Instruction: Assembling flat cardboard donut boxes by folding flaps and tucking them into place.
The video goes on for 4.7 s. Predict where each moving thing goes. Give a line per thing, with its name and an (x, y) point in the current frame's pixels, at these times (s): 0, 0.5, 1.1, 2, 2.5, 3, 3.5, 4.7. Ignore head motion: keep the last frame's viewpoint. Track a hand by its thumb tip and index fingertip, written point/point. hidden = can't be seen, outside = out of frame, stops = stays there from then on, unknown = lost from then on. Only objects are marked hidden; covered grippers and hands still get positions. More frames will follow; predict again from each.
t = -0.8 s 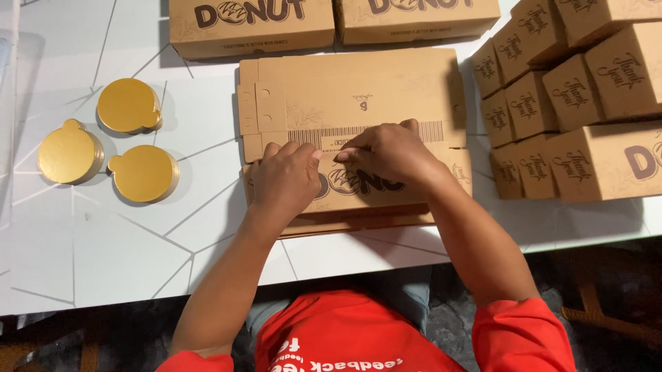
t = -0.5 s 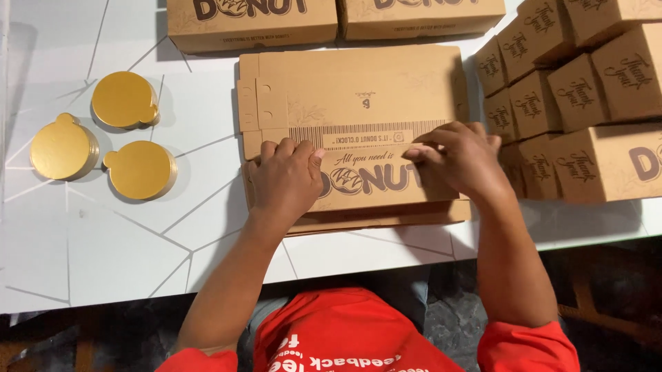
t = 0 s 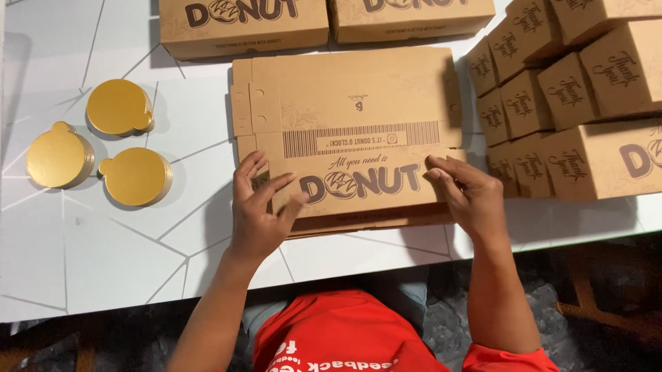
left hand: (305, 196)/(292, 177) (297, 222)/(296, 175) (287, 225)/(290, 186) (292, 229)/(289, 193) (287, 231)/(286, 198) (287, 230)/(285, 196) (293, 234)/(264, 156) (292, 227)/(262, 158)
right hand: (428, 171)/(428, 158) (423, 208)/(431, 166) (425, 208)/(431, 167) (425, 208)/(428, 172) (426, 209)/(429, 172) (425, 210)/(428, 171) (430, 207)/(438, 165) (424, 196)/(437, 166)

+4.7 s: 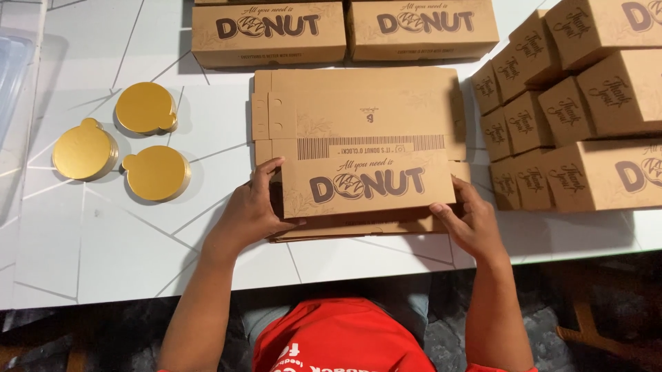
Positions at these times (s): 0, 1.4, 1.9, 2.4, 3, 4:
left hand: (305, 228)/(281, 161) (308, 226)/(296, 163) (307, 227)/(297, 167) (302, 217)/(296, 197) (282, 162)/(283, 146) (273, 170)/(277, 153)

